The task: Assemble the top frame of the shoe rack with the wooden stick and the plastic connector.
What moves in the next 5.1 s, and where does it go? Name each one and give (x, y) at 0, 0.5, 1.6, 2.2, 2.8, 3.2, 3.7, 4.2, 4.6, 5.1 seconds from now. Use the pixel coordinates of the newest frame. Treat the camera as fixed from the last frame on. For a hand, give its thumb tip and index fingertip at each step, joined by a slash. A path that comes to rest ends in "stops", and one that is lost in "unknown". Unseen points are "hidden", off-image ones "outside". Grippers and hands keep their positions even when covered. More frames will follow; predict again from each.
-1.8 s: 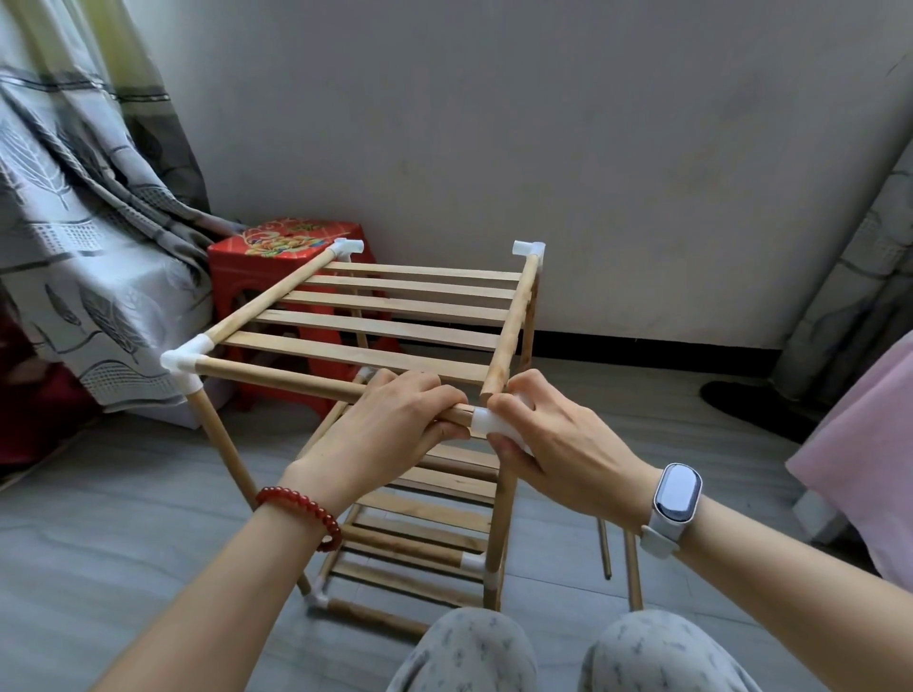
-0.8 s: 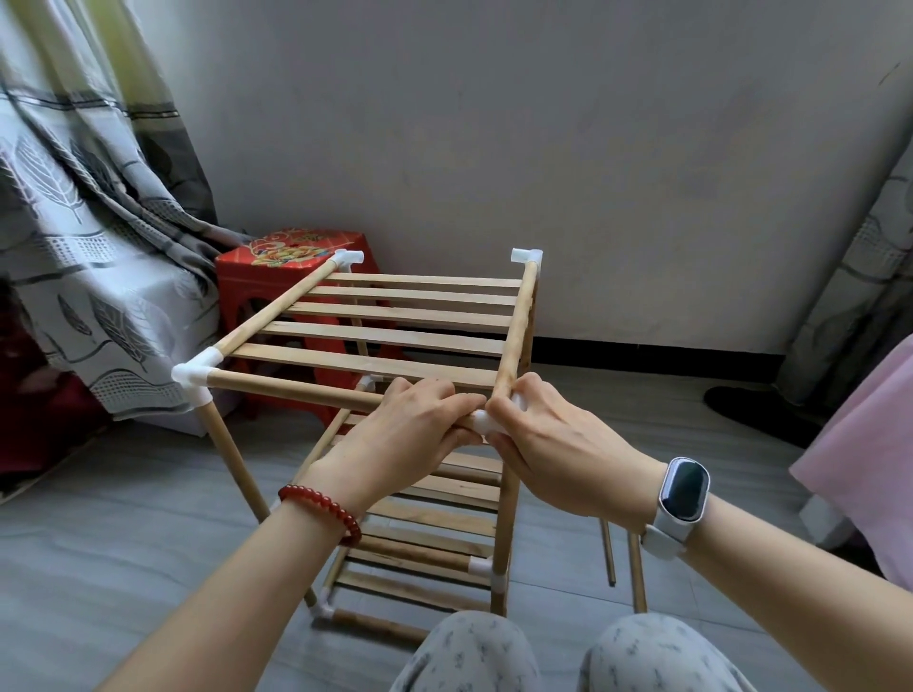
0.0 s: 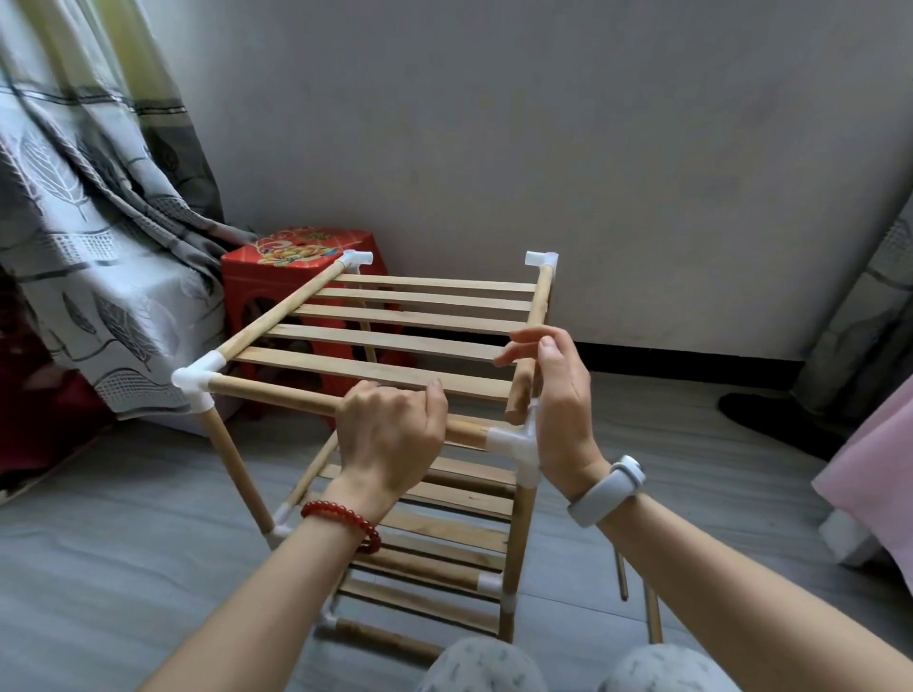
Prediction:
wooden slatted shoe rack: (414, 428) (397, 435) (413, 442) (405, 446) (451, 452) (445, 447) (445, 453) (429, 451) (431, 437) (438, 444)
white plastic corner connector: (521, 445) (518, 443) (408, 473) (485, 464) (621, 428) (623, 418) (641, 418) (626, 414) (616, 401) (646, 403)
round wooden stick: (345, 408) (340, 407) (285, 412) (321, 403) (442, 430) (444, 422) (457, 425) (454, 425) (460, 418) (452, 421)
left hand: (432, 376)/(423, 440) (437, 378)/(424, 438) (433, 461)/(412, 428) (418, 451)/(420, 410) (281, 391)/(281, 374) (221, 406)/(262, 397) (242, 407)/(260, 388) (259, 355)/(306, 352) (279, 352)/(310, 341) (389, 401)/(384, 412)
right hand: (542, 336)/(510, 335) (512, 345)/(479, 366) (431, 439)/(395, 422) (490, 415)/(479, 406) (617, 358)/(580, 365) (619, 325)/(586, 328) (489, 385)/(482, 367) (311, 435)/(320, 418) (307, 430)/(322, 430) (514, 371)/(506, 365)

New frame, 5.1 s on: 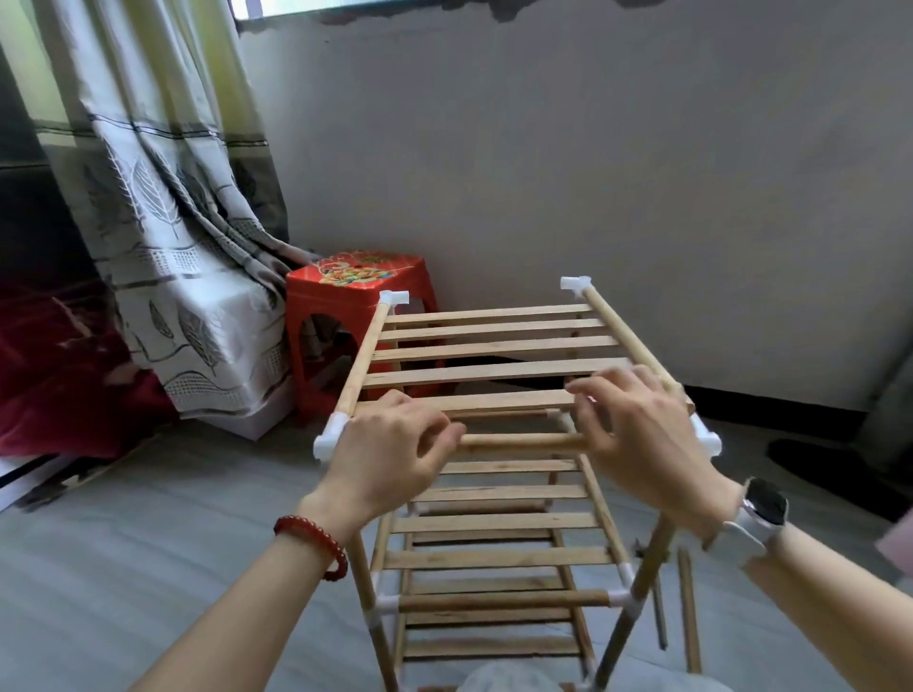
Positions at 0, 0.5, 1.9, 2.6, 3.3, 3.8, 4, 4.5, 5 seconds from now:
wooden slatted shoe rack: (499, 464) (531, 453) (562, 413) (562, 412) (564, 407) (527, 346) (527, 383) (537, 462) (530, 471)
white plastic corner connector: (708, 441) (703, 360) (697, 331) (694, 332) (698, 332) (627, 236) (634, 291) (695, 524) (680, 576)
round wooden stick: (514, 444) (621, 413) (677, 458) (672, 456) (665, 442) (634, 366) (641, 410) (686, 597) (667, 619)
left hand: (457, 420)/(449, 430) (615, 433)/(594, 435) (660, 319)/(664, 322) (651, 319)/(670, 322) (660, 309)/(665, 310) (584, 234)/(594, 222) (596, 287)/(599, 276) (667, 523)/(657, 504) (659, 575)/(645, 575)
right hand: (575, 400)/(566, 394) (668, 372)/(672, 343) (685, 321)/(684, 327) (689, 325)/(687, 328) (692, 340)/(693, 332) (621, 242)/(622, 229) (627, 297)/(622, 281) (685, 533)/(680, 517) (668, 505)/(662, 531)

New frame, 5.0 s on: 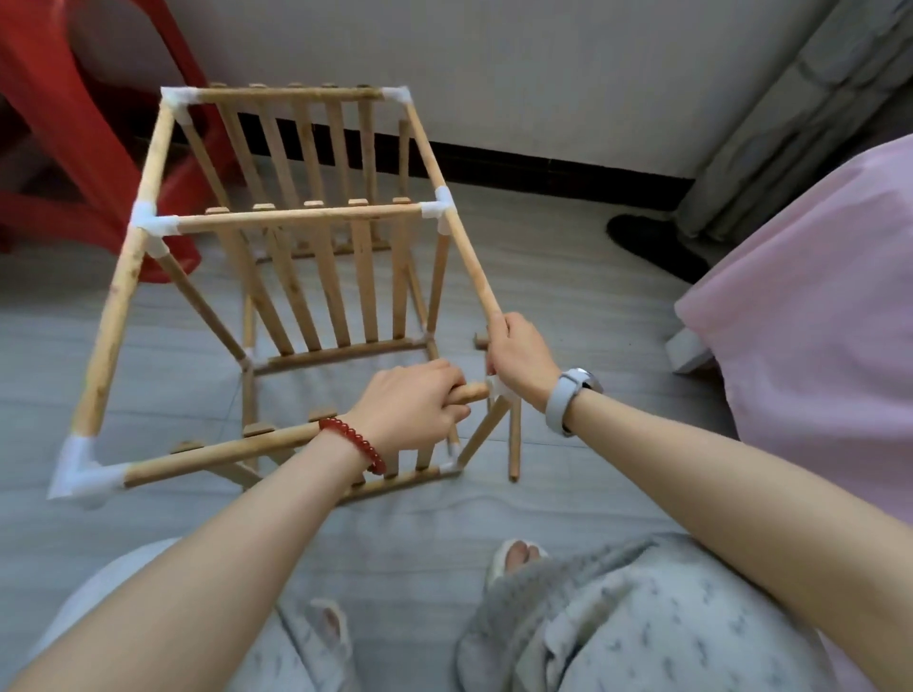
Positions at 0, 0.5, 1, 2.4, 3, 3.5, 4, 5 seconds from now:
wooden slatted shoe rack: (307, 293) (293, 289) (301, 292) (289, 294) (325, 279) (321, 283) (323, 281) (328, 276)
white plastic corner connector: (498, 388) (484, 393) (500, 378) (486, 389) (529, 344) (518, 348) (511, 364) (517, 360)
round wooden stick: (481, 434) (470, 429) (473, 432) (463, 445) (500, 404) (496, 409) (494, 415) (504, 409)
left hand: (473, 395)/(457, 399) (462, 398)/(450, 404) (475, 400)/(447, 405) (488, 409)/(446, 423) (488, 363)/(485, 338) (471, 363)/(474, 347) (492, 317)/(516, 303) (530, 303)/(505, 319)
right hand: (493, 311)/(484, 342) (487, 311)/(484, 339) (505, 313)/(468, 345) (476, 362)/(488, 385) (511, 326)/(505, 339) (507, 330)/(505, 334) (495, 346)/(501, 362) (508, 345)/(520, 363)

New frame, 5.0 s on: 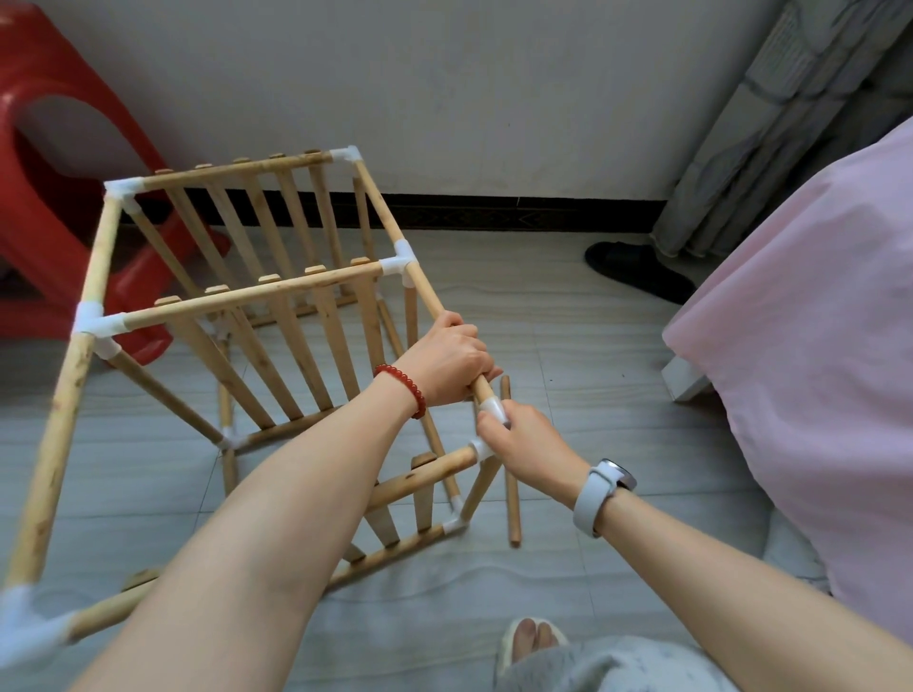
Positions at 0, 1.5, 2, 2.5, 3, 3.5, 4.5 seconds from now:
wooden slatted shoe rack: (271, 364) (255, 359) stops
white plastic corner connector: (489, 431) (522, 425) (546, 382) (666, 313) (602, 348) (613, 360) (601, 368)
round wooden stick: (479, 489) (487, 482) (507, 472) (514, 443) (464, 533) (449, 536) (454, 493)
left hand: (500, 362)/(475, 381) (477, 446)/(476, 435) (537, 425)/(525, 415) (577, 391)/(543, 430) (567, 397)/(568, 435) (552, 391)/(550, 426) (555, 404)/(546, 438)
right hand: (478, 413)/(492, 435) (500, 391)/(517, 418) (528, 348)/(538, 375) (642, 265)/(635, 280) (614, 327)/(588, 311) (621, 319)/(592, 338) (600, 347)/(573, 344)

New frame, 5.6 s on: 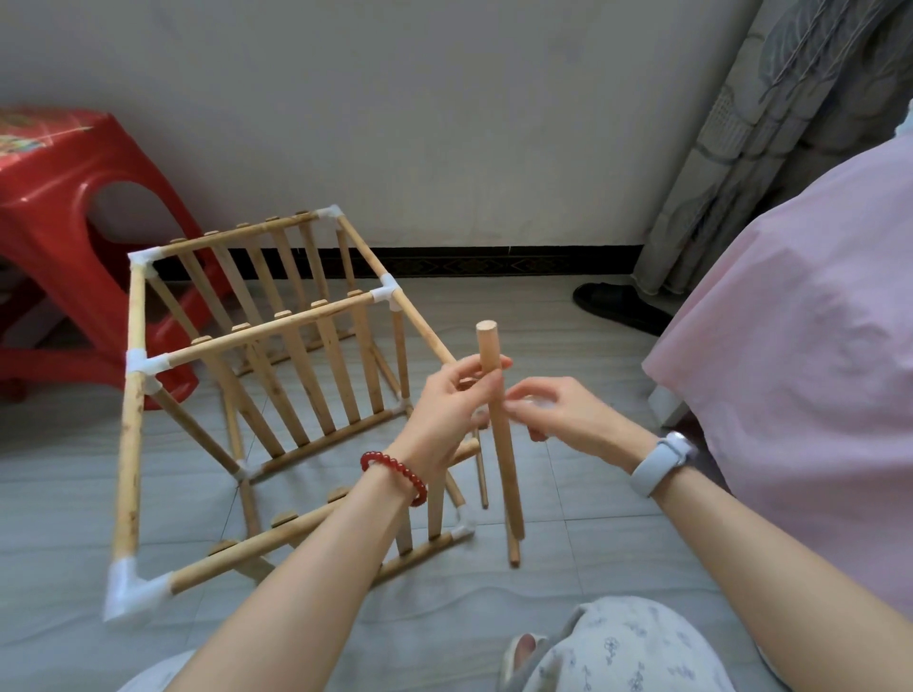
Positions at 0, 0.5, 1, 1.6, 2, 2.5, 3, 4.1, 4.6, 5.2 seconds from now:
wooden slatted shoe rack: (285, 385) (294, 394) (292, 392) (293, 398) (292, 393) (278, 390) (276, 389) (263, 388) stops
white plastic corner connector: (539, 405) hidden hidden hidden hidden hidden hidden (476, 431) (474, 436) (468, 446)
round wooden stick: (502, 435) (500, 461) (501, 477) (488, 493) (495, 505) (465, 494) (463, 491) (451, 493) stops
left hand: (500, 371)/(514, 365) (471, 452)/(467, 432) (466, 455)/(461, 443) (465, 454)/(460, 439) (465, 455)/(458, 442) (443, 456)/(437, 443) stops
right hand: (502, 398)/(496, 404) (500, 465)/(494, 458) (504, 482)/(499, 476) (491, 500)/(487, 493) (499, 520)/(500, 509) (460, 496)/(467, 498) (449, 492)/(461, 506) (469, 458)/(470, 405) (461, 466)/(460, 408) (449, 475)/(444, 407)

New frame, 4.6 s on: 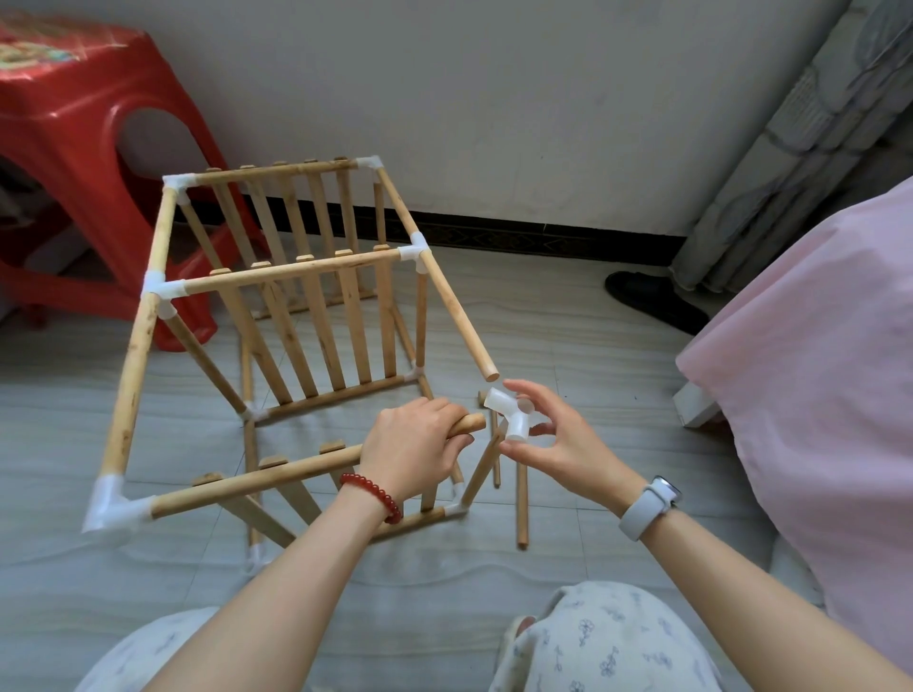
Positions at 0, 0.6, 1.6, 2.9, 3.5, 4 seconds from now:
white plastic corner connector: (512, 412) (504, 422) (500, 425) (500, 421) (513, 442) (508, 379)
left hand: (474, 427)/(470, 411) (473, 427)/(469, 414) (466, 435)/(463, 429) (490, 484)/(477, 452) (496, 465)/(498, 471) (503, 445)/(499, 445)
right hand: (494, 443)/(500, 381) (480, 450)/(483, 378) (486, 424)/(489, 417) (484, 405)/(495, 426) (494, 430)/(510, 442) (504, 387)/(481, 371)

